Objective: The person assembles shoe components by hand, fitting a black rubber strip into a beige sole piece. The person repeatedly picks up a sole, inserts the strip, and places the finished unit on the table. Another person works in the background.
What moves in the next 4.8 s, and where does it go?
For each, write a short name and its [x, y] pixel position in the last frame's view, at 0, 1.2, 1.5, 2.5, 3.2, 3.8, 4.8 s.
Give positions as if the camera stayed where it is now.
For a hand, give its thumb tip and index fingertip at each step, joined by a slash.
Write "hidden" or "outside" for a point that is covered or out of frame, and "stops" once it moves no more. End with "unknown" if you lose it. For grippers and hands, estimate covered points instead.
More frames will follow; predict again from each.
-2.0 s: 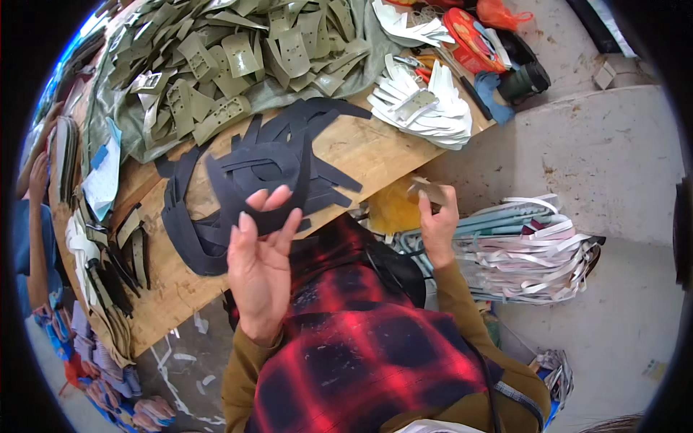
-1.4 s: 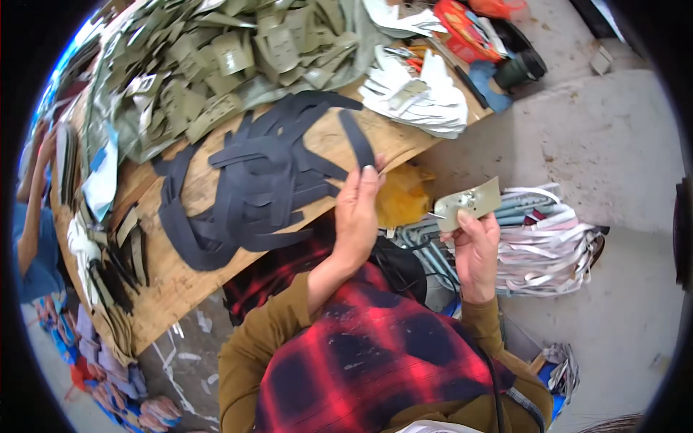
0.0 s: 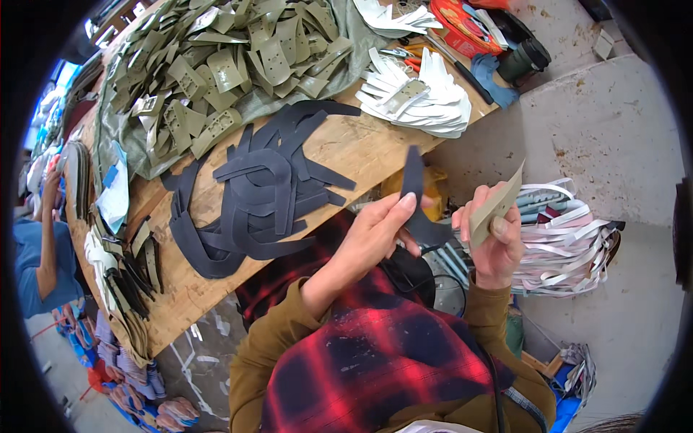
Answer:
beige perforated sole piece: [495, 207] [244, 208] [224, 245] [214, 254] [226, 299] [211, 311] [211, 307]
black curved rubber strip: [426, 229] [211, 267] [214, 276] [210, 276] [185, 294] [192, 318] [200, 312]
small white paper scrap: hidden hidden hidden hidden [180, 287] [178, 300] [183, 303]
left hand: [410, 198]/[427, 205] [187, 272]/[203, 246] [199, 274]/[215, 245] [199, 271]/[217, 241] [190, 300]/[195, 314] [189, 323]/[190, 316] [196, 321]/[188, 311]
right hand: [498, 220]/[490, 205] [250, 236]/[235, 203] [235, 266]/[216, 245] [226, 266]/[199, 255] [240, 290]/[218, 287] [231, 305]/[210, 298] [242, 303]/[215, 296]

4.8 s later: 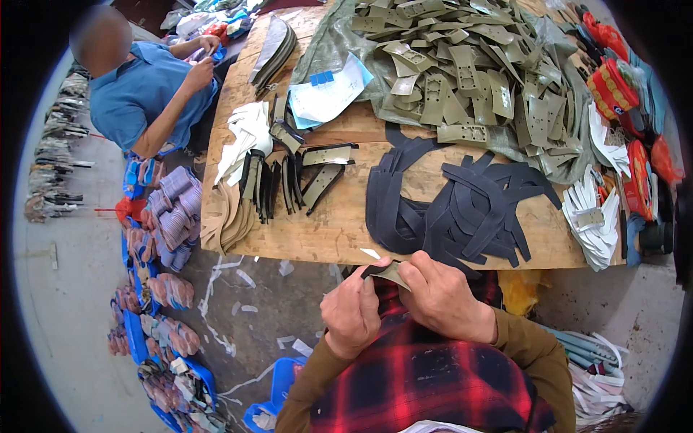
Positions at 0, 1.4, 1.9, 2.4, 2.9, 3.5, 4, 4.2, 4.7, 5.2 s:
beige perforated sole piece: [391, 275] [385, 270] [357, 297] [362, 294] [365, 279] [364, 279] [377, 290] [374, 293] [384, 283] [397, 317]
black curved rubber strip: [375, 271] [368, 264] [354, 249] [373, 260] [374, 263] [347, 272] [380, 325] [377, 320] [420, 305] [425, 317]
small white paper scrap: [370, 253] hidden [336, 254] [340, 252] [340, 249] hidden hidden hidden hidden hidden
left hand: [370, 278]/[370, 263] [386, 285]/[385, 269] [359, 291]/[340, 284] [359, 289]/[351, 287] [362, 278]/[351, 269] [373, 280]/[372, 259] [367, 275]/[373, 270] [349, 253]/[367, 259] [328, 271]/[308, 241] [382, 315]/[382, 309]
right hand: [410, 288]/[403, 269] [390, 294]/[383, 271] [378, 273]/[371, 274] [371, 265]/[368, 261] [377, 266]/[366, 263] [371, 263]/[366, 269] [376, 243]/[388, 263] [367, 259]/[386, 267] [389, 280]/[405, 283] [382, 304]/[384, 297]

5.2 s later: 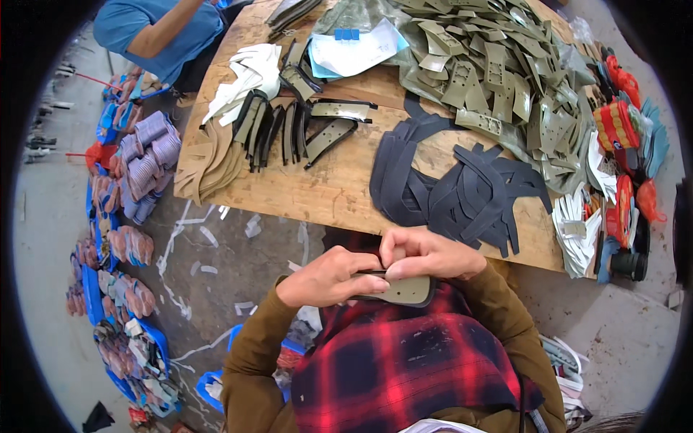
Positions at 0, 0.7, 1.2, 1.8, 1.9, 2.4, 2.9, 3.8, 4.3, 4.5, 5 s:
beige perforated sole piece: [401, 290] [396, 271] [402, 249] [394, 206] [393, 206] [382, 216] [385, 239] [332, 172] [305, 168] stops
black curved rubber strip: [430, 293] [432, 275] [419, 254] [409, 183] [406, 181] [393, 188] [395, 198] [337, 154] [312, 140] stops
small white paper scrap: hidden hidden hidden hidden hidden [381, 278] [400, 282] [341, 235] [313, 188] [316, 199] [323, 224]
left hand: [385, 286]/[382, 281] [380, 265]/[378, 263] [386, 248]/[388, 247] [373, 219]/[383, 212] [368, 220]/[382, 214] [354, 212]/[385, 226] [380, 229]/[401, 240] [324, 194]/[338, 192] [247, 205]/[273, 182] [270, 231]/[296, 214] [321, 247]/[318, 233]
right hand: [388, 274]/[388, 268] [398, 241]/[405, 243] [408, 204]/[411, 217] [383, 223]/[375, 195] [383, 225]/[381, 183] [402, 181]/[374, 185] [383, 197]/[385, 194] [382, 231]/[395, 175] [373, 212]/[362, 202] [340, 231]/[333, 223] [331, 247]/[318, 236]

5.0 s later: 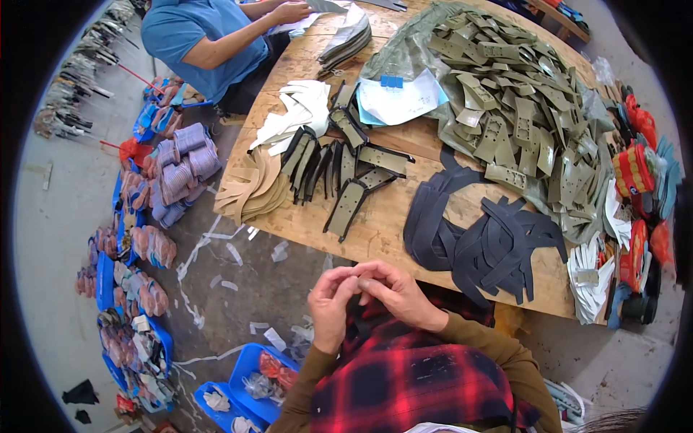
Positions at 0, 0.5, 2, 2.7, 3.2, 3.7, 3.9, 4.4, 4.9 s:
black curved rubber strip: [519, 231] [519, 231] [519, 231] [519, 231] [512, 233] [515, 231] [532, 241] [511, 242] [459, 255]
small white paper scrap: [358, 262] [361, 282] [329, 302] hidden hidden hidden hidden hidden hidden
left hand: [354, 282]/[352, 269] [352, 290]/[350, 278] [323, 290]/[323, 299] [394, 314]/[391, 308] [446, 312]/[446, 300] [457, 319]/[460, 308] [467, 325]/[471, 319] [486, 234]/[499, 230] [441, 240]/[462, 232]
right hand: [364, 283]/[352, 272] [376, 283]/[370, 265] [434, 266]/[409, 263] [528, 235]/[532, 227] [506, 225]/[516, 212] [509, 225]/[519, 216] [532, 225]/[537, 229] [536, 244]/[531, 240] [558, 187]/[565, 191]

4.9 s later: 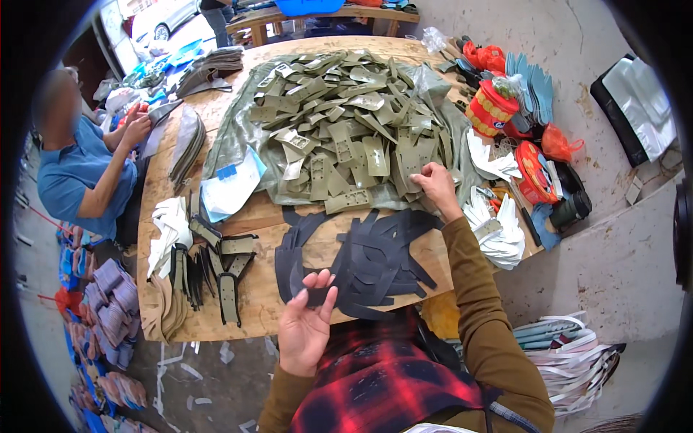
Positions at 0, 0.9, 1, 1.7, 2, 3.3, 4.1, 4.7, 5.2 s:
black curved rubber strip: [321, 296] [330, 303] [330, 301] [333, 303] [333, 303] [324, 319] [325, 314] [321, 308] [317, 300]
beige perforated sole piece: [409, 169] [363, 286] [361, 292] [361, 291] [361, 292] [346, 322] [341, 317] [340, 310] [335, 305]
left hand: [298, 292]/[312, 276] [317, 294]/[338, 284] [317, 294]/[339, 283] [321, 296]/[345, 286] [322, 296]/[344, 286] [330, 317]/[329, 307] [319, 316]/[321, 307] [316, 296]/[332, 296] [322, 301]/[323, 301]
right hand: [412, 177]/[423, 176] [363, 295]/[355, 284] [361, 297]/[353, 285] [363, 305]/[358, 288] [364, 304]/[359, 290] [362, 324]/[356, 314] [358, 326]/[349, 312] [346, 327]/[333, 303] [337, 329]/[330, 310]

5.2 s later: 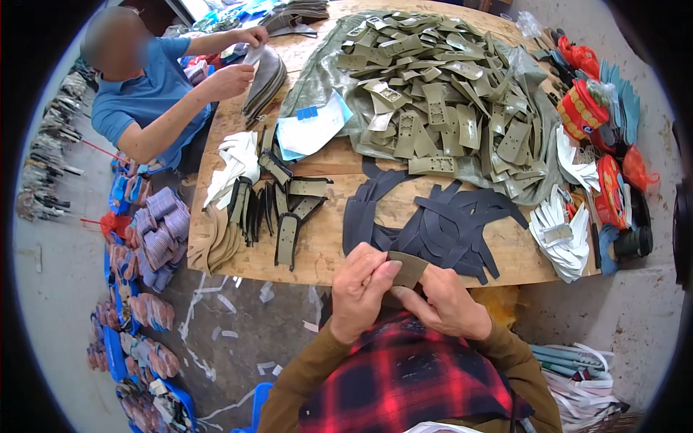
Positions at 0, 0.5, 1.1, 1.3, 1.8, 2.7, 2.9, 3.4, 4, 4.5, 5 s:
black curved rubber strip: [387, 260] [386, 317] [400, 264] [391, 267] [386, 243] [399, 261] [401, 260] [394, 254] [406, 275] [391, 247] [438, 308]
beige perforated sole piece: [405, 270] [400, 285] [415, 265] [405, 268] [377, 293] [384, 279] [390, 275] [379, 259] [395, 281] [388, 264] [412, 306]
left hand: [394, 262]/[393, 262] [395, 240]/[404, 250] [401, 280]/[395, 277] [397, 278]/[398, 249] [379, 294]/[368, 280] [369, 278]/[371, 271] [372, 275]/[375, 267] [384, 266]/[380, 253] [398, 274]/[395, 268] [375, 250]/[379, 258] [397, 311]/[400, 307]
right hand: [399, 295]/[398, 273] [404, 295]/[400, 275] [411, 285]/[407, 268] [404, 280]/[394, 250] [390, 255]/[378, 260] [398, 261]/[388, 261] [408, 260]/[392, 260] [401, 255]/[388, 250] [406, 243]/[408, 260] [399, 266]/[408, 275] [413, 291]/[408, 288]

